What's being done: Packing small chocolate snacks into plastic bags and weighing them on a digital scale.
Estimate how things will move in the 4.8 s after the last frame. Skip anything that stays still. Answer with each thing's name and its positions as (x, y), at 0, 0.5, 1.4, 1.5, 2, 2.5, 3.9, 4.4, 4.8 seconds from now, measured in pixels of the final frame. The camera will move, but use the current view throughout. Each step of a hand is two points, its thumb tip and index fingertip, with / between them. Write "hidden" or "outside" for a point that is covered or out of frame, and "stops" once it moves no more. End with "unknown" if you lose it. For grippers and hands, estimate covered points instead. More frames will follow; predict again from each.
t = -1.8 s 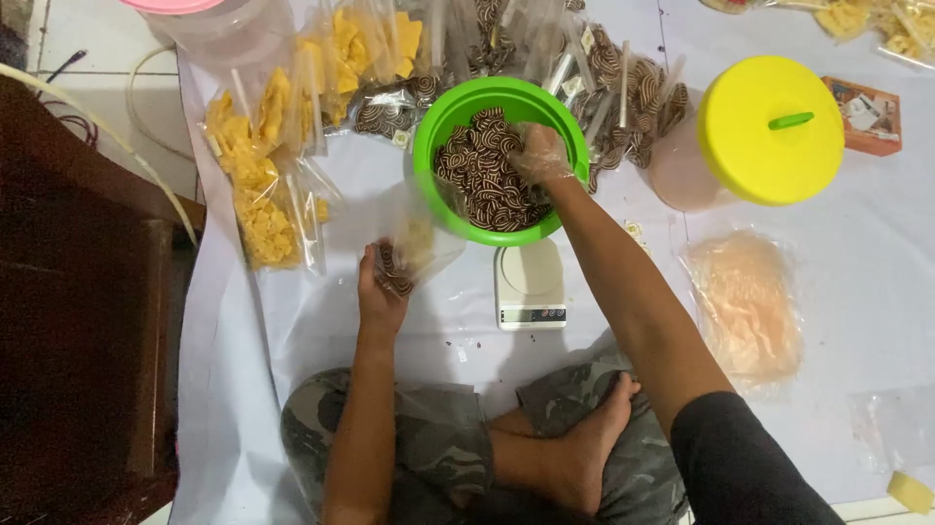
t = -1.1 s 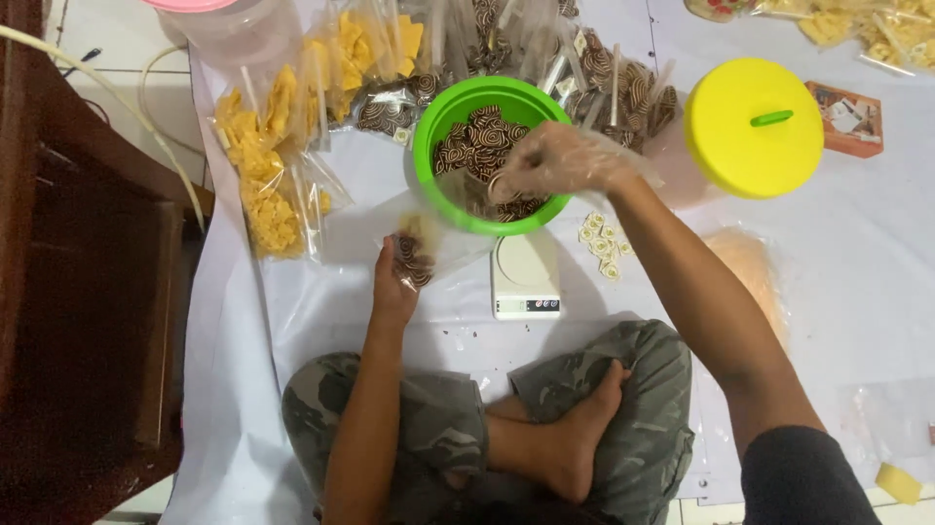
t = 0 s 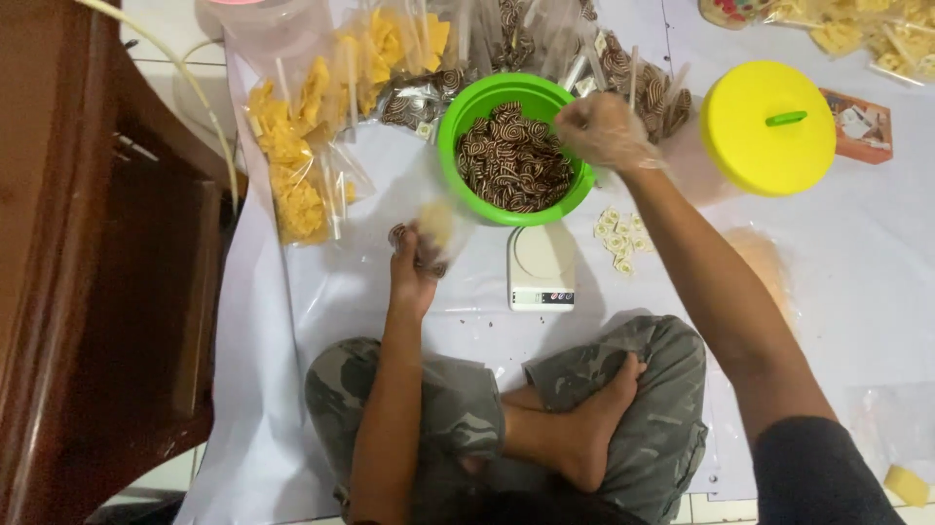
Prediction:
clear plastic bag of swirl snacks: (428, 242) (434, 243) (429, 238) (429, 237) (430, 237) (427, 234) (532, 282) (532, 301) (550, 308)
handful of chocolate swirl snacks: hidden hidden hidden hidden hidden hidden (689, 324) (696, 363) (666, 381)
left hand: (408, 237)/(417, 223) (394, 236)/(417, 230) (399, 230)/(414, 229) (399, 230)/(415, 229) (395, 227)/(410, 231) (389, 225)/(409, 228) (481, 272)/(521, 259) (482, 297)/(521, 275) (503, 299)/(549, 275)
right hand: (567, 130)/(559, 124) (514, 139)/(501, 112) (523, 120)/(512, 122) (516, 125)/(510, 114) (516, 112)/(505, 100) (517, 112)/(517, 115) (670, 312)/(644, 292) (680, 350)/(650, 326) (635, 359)/(603, 327)

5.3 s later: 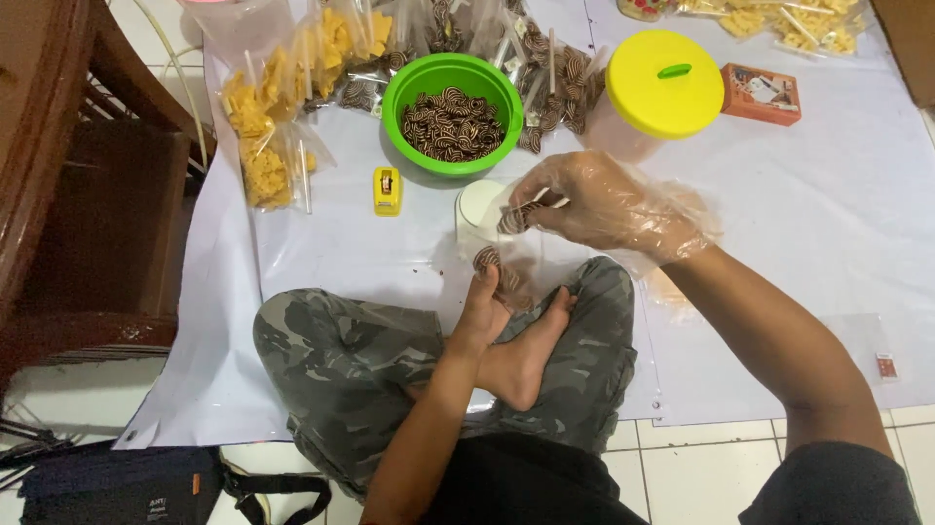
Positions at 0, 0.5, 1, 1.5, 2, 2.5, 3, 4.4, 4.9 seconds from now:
clear plastic bag of swirl snacks: (504, 264) (505, 265) (502, 259) (517, 250) (506, 229) (493, 227) (488, 217) (434, 238) (404, 255)
left hand: (486, 271)/(517, 264) (484, 265)/(520, 256) (476, 259)/(518, 244) (494, 266)/(518, 266) (482, 236)/(489, 240) (473, 229)/(466, 225) (430, 242)/(430, 237) (411, 230)/(436, 241) (364, 252)/(391, 251)
right hand: (533, 222)/(515, 201) (514, 217)/(513, 216) (525, 218)/(520, 208) (550, 186)/(541, 180) (546, 186)/(541, 182) (542, 208)/(538, 211) (543, 219)/(554, 215) (457, 189)/(448, 182) (434, 165)/(445, 153)

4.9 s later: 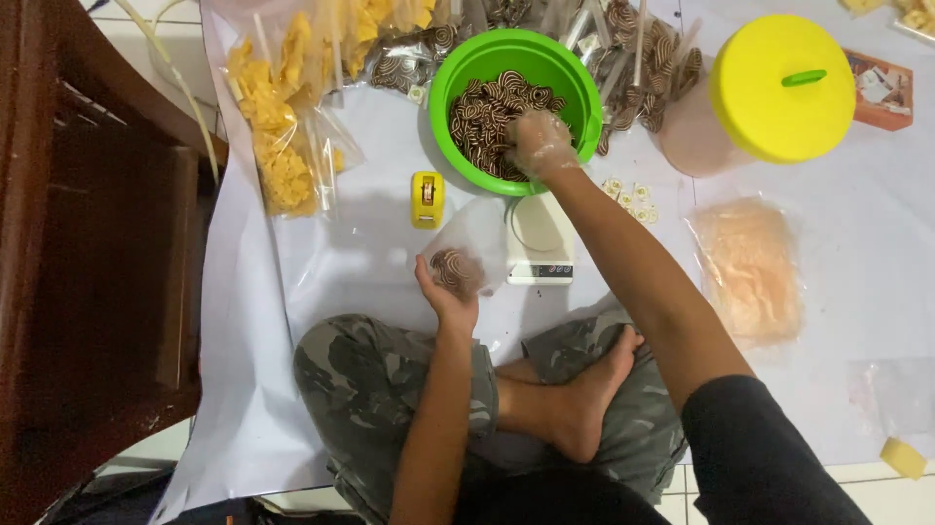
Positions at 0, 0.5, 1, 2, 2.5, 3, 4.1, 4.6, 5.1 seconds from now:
clear plastic bag of swirl snacks: (462, 260) (463, 254) (472, 251) (549, 231) (531, 219) (531, 219) (521, 274) (468, 252) (470, 251)
chocolate swirl snack: hidden (541, 116) (528, 229) hidden hidden hidden hidden hidden hidden
left hand: (418, 257)/(443, 250) (424, 255)/(447, 244) (435, 244)/(456, 233) (518, 221)/(513, 212) (460, 214)/(448, 208) (447, 233)/(441, 226) (487, 235)/(511, 250) (434, 245)/(446, 239) (433, 246)/(448, 242)
right hand: (506, 157)/(520, 143) (551, 125)/(550, 127) (538, 235)/(541, 221) (604, 237)/(597, 234) (582, 277)/(597, 240) (587, 274)/(607, 240) (569, 235)/(546, 208) (541, 174)/(547, 141) (576, 104)/(565, 112)

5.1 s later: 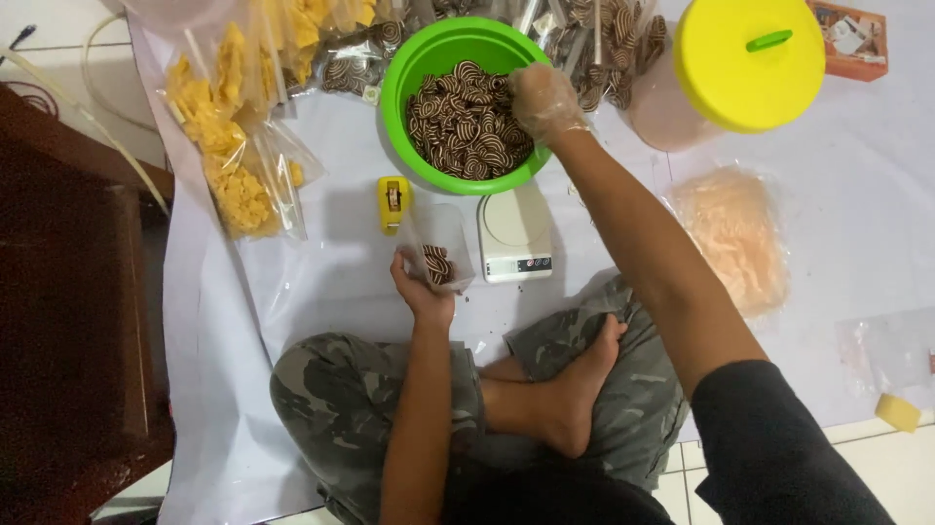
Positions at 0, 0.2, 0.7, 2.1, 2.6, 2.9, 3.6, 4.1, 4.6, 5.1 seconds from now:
clear plastic bag of swirl snacks: (437, 257) (437, 254) (432, 254) (431, 255) (431, 262) (439, 259) (538, 283) (561, 268) (534, 219) (526, 225)
chocolate swirl snack: hidden hidden hidden hidden hidden (519, 142) (528, 263) hidden hidden hidden
left hand: (398, 256)/(414, 249) (398, 255)/(417, 246) (398, 255)/(416, 249) (399, 253)/(417, 247) (395, 252)/(412, 248) (404, 250)/(417, 243) (505, 254)/(531, 257) (519, 245)/(520, 261) (487, 203)/(485, 198) (450, 228)/(440, 218)
right hand: (530, 91)/(519, 101) (507, 142)/(496, 123) (496, 158)/(485, 125) (486, 159)/(488, 162) (477, 133)/(486, 137) (521, 144)/(531, 130) (606, 284)/(616, 218) (618, 230)/(603, 221) (596, 223)/(579, 216) (602, 267)/(597, 217)

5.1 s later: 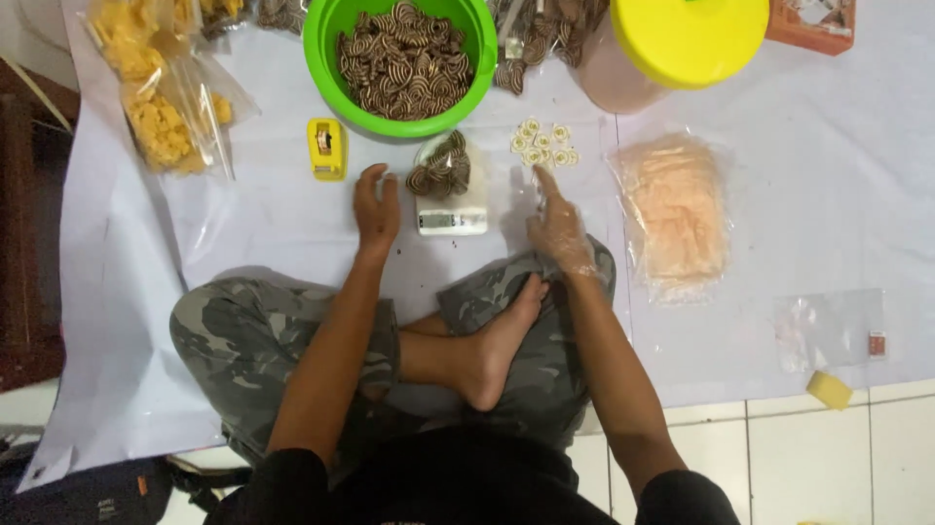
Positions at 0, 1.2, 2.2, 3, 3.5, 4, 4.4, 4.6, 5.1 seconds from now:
clear plastic bag of swirl snacks: (449, 169) (449, 169) (532, 278) (497, 263) (500, 267) (468, 280) (468, 276) (471, 276) (479, 263)
left hand: (391, 174)/(385, 165) (376, 221)/(379, 212) (531, 317)/(547, 284) (430, 246)/(468, 239) (455, 252)/(473, 233) (417, 259)/(428, 241) (377, 264)/(415, 271) (440, 278)/(416, 273) (416, 251)/(437, 240)
right hand: (538, 220)/(537, 169) (535, 145)/(563, 153) (542, 232)/(562, 221) (564, 254)/(531, 236) (582, 250)/(546, 231) (531, 246)/(526, 230) (566, 264)/(542, 261) (584, 283)/(534, 272) (547, 239)/(534, 233)

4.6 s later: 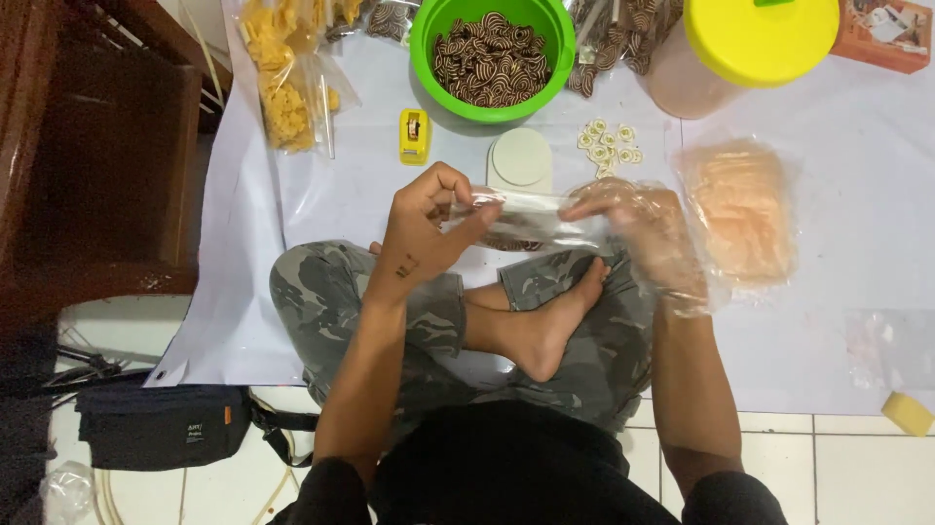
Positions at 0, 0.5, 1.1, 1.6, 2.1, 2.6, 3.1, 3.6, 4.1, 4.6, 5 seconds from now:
clear plastic bag of swirl snacks: (519, 226) (526, 220) (528, 221) (520, 216) (529, 212) (521, 224) (506, 230) (545, 223) (617, 231) (601, 248) (590, 256)
left hand: (494, 209)/(475, 204) (477, 183)/(494, 178) (478, 188)/(493, 181) (464, 186)/(501, 183) (476, 179)/(493, 174) (484, 190)/(491, 176) (492, 189)/(503, 191) (412, 174)/(414, 168) (433, 306)/(411, 313) (402, 157)/(396, 167) (407, 166)/(410, 174)
right hand: (619, 210)/(575, 215) (588, 190)/(576, 182) (581, 196)/(589, 159) (589, 202)/(577, 190) (585, 190)/(582, 180) (576, 204)/(581, 195) (516, 215)/(508, 203) (559, 202)/(555, 200) (650, 212)/(647, 214) (633, 226)/(630, 229) (616, 232)/(614, 235)

